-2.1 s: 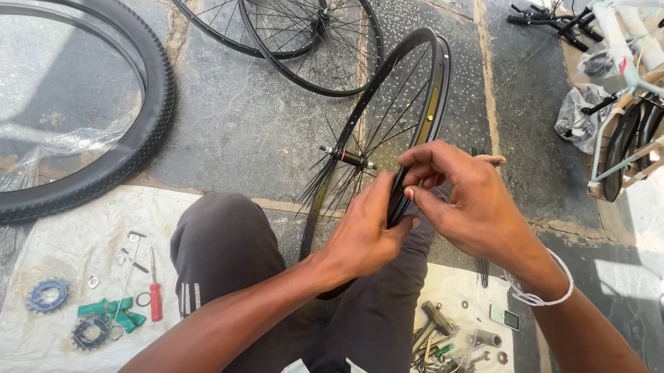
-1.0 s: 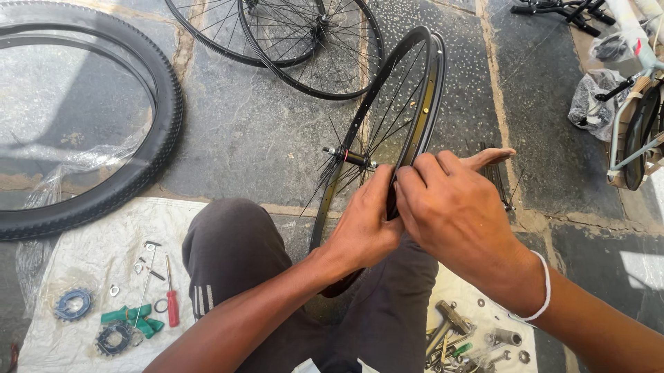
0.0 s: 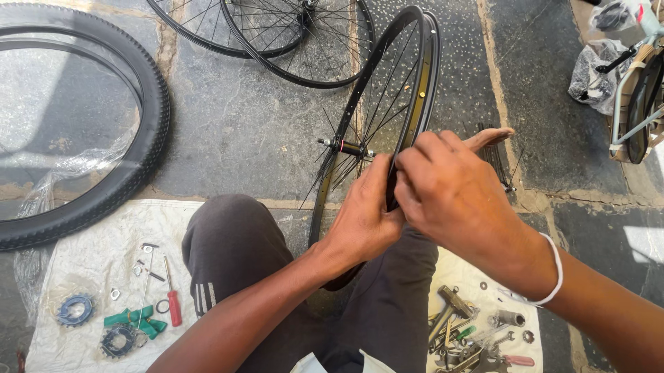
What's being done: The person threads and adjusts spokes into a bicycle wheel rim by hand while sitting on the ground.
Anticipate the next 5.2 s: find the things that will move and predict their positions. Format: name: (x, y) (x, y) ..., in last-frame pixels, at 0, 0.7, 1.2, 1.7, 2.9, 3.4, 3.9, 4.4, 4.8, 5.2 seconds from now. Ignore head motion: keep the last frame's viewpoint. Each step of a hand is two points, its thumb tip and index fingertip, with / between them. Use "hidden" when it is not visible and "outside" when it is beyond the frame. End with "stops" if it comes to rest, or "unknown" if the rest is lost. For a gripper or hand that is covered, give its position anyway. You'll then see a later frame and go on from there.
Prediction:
black bicycle wheel, partly laced with spokes: (369, 148) (374, 149) (402, 136) (420, 136) (415, 138) (405, 104) (392, 92) (376, 111) (403, 114) (414, 112)
left hand: (398, 199)/(394, 173) (404, 199)/(400, 171) (377, 156)/(372, 127) (365, 160)/(361, 134) (359, 158)/(354, 132) (381, 176)/(357, 132) (375, 171)/(358, 141) (359, 182)/(346, 171) (411, 177)/(394, 163) (420, 169)/(417, 147)
right hand: (400, 181)/(406, 172) (401, 176)/(419, 171) (380, 169)/(358, 149) (378, 171)/(353, 152) (374, 154)/(345, 153) (430, 175)/(431, 172) (405, 188)/(410, 183) (417, 170)/(419, 171) (441, 143)/(437, 126) (424, 147)/(426, 115)

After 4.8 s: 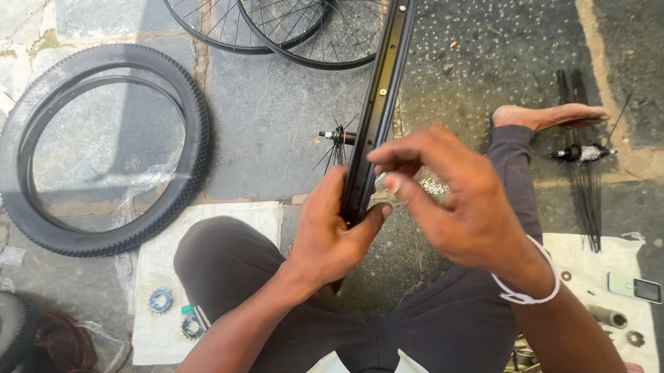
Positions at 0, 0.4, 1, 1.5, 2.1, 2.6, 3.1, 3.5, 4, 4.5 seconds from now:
black bicycle wheel, partly laced with spokes: (365, 137) (359, 144) (322, 130) (302, 150) (315, 176) (325, 193) (326, 192) (326, 192) (329, 192) (321, 187)
left hand: (382, 209)/(359, 195) (384, 203)/(377, 179) (240, 239)/(259, 238) (213, 267)/(215, 249) (227, 236)/(243, 214) (198, 240)/(211, 250) (186, 247)/(204, 253) (208, 253)/(205, 255) (214, 273)/(222, 261) (221, 271)/(220, 255)
right hand: (402, 174)/(391, 157) (370, 189)/(360, 156) (378, 136)/(384, 127) (364, 131)/(363, 127) (264, 217)/(274, 228) (255, 229)/(267, 237) (248, 232)/(267, 241) (250, 232)/(262, 241) (256, 231)/(265, 241) (259, 230)/(268, 238)

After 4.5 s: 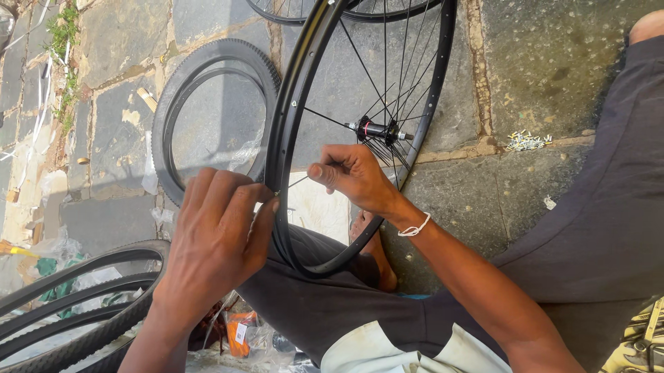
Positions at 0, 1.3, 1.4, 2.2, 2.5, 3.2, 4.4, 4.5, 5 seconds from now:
black bicycle wheel, partly laced with spokes: (368, 126) (367, 124) (351, 115) (366, 96) (376, 100) (379, 121) (386, 118) (386, 115) (375, 77)
left hand: (271, 204)/(266, 188) (277, 204)/(276, 186) (286, 178)/(266, 146) (285, 165)/(312, 145) (304, 151)/(314, 136) (285, 163)/(297, 120) (289, 171)/(301, 150) (286, 165)/(301, 142) (363, 156)/(334, 91)
right hand: (313, 174)/(326, 185) (318, 168)/(310, 184) (307, 174)/(290, 174) (346, 145)/(336, 155) (352, 142)/(338, 148) (326, 153)/(330, 174) (332, 151)/(328, 171) (330, 146)/(330, 168) (383, 143)/(397, 124)

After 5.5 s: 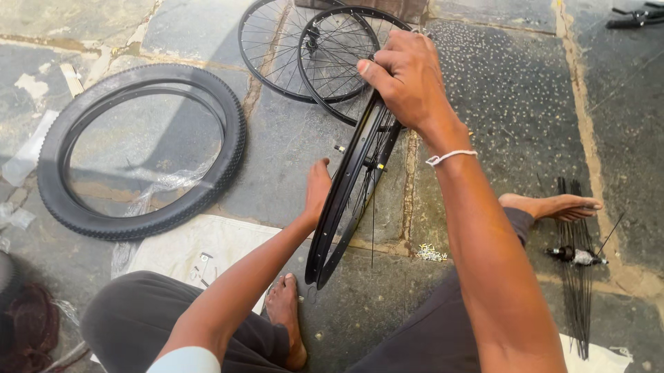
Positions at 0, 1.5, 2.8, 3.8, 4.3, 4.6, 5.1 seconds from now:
black bicycle wheel, partly laced with spokes: (361, 164) (349, 175) (351, 173) (355, 172) (356, 175) (369, 175) (374, 180)
left hand: (352, 166)/(328, 149) (321, 180)/(315, 178) (341, 230)/(324, 199) (351, 221)/(338, 193) (351, 226)/(338, 195) (358, 232)/(356, 185) (354, 206)/(348, 173)
right hand: (360, 68)/(382, 81) (332, 92)/(350, 101) (356, 204)/(358, 202) (353, 197)/(357, 200) (358, 204)/(365, 202) (350, 197)/(345, 175) (356, 229)/(368, 206)

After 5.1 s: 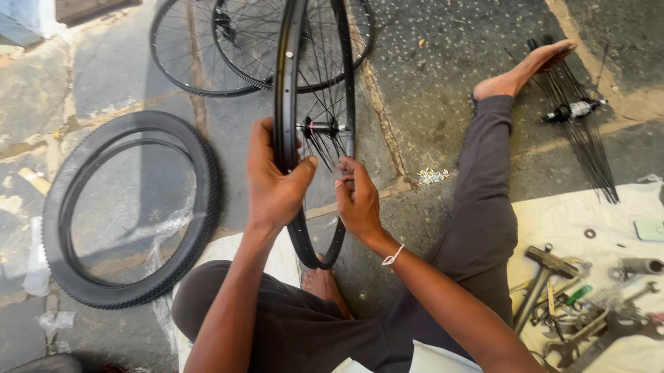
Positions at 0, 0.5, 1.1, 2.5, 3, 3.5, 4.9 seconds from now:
black bicycle wheel, partly laced with spokes: (317, 126) (319, 106) (294, 120) (301, 132) (299, 136) (300, 135) (312, 138)
left hand: (312, 161)/(290, 132) (320, 170)/(292, 148) (332, 165)/(313, 132) (345, 157)/(323, 118) (343, 154)/(330, 121) (347, 143)/(329, 117) (299, 132)/(284, 108)
right hand: (339, 181)/(341, 155) (444, 166)/(452, 164) (434, 163)/(444, 162) (332, 117)/(323, 110) (328, 115)/(309, 90) (316, 125)/(320, 109) (317, 127)/(311, 143)

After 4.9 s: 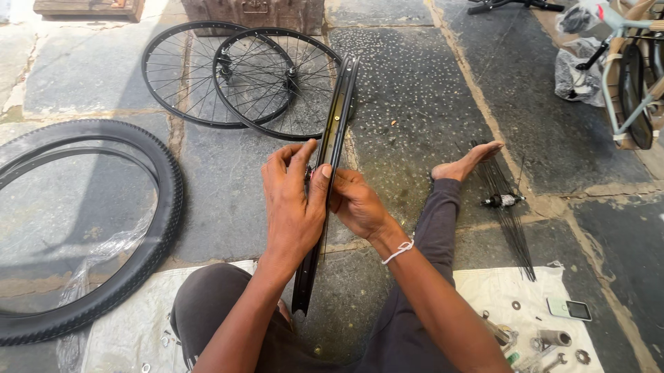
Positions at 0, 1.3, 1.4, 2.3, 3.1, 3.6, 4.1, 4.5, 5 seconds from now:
black bicycle wheel, partly laced with spokes: (327, 178) (326, 174) (328, 174) (311, 165) (327, 143) (324, 158) (330, 172) (324, 179) (311, 182)
left hand: (326, 170)/(312, 147) (293, 167)/(291, 148) (282, 170)/(286, 155) (282, 239)/(245, 216) (323, 210)/(301, 191) (349, 216)/(331, 198) (362, 216)/(350, 180) (340, 231)/(318, 198) (244, 251)/(260, 257)
right hand: (329, 170)/(319, 183) (302, 166)/(282, 173) (296, 173)/(282, 175) (366, 183)/(367, 173) (400, 220)/(405, 217) (405, 155)/(401, 152) (348, 194)/(327, 168) (330, 197)/(329, 168) (340, 206)/(345, 197)

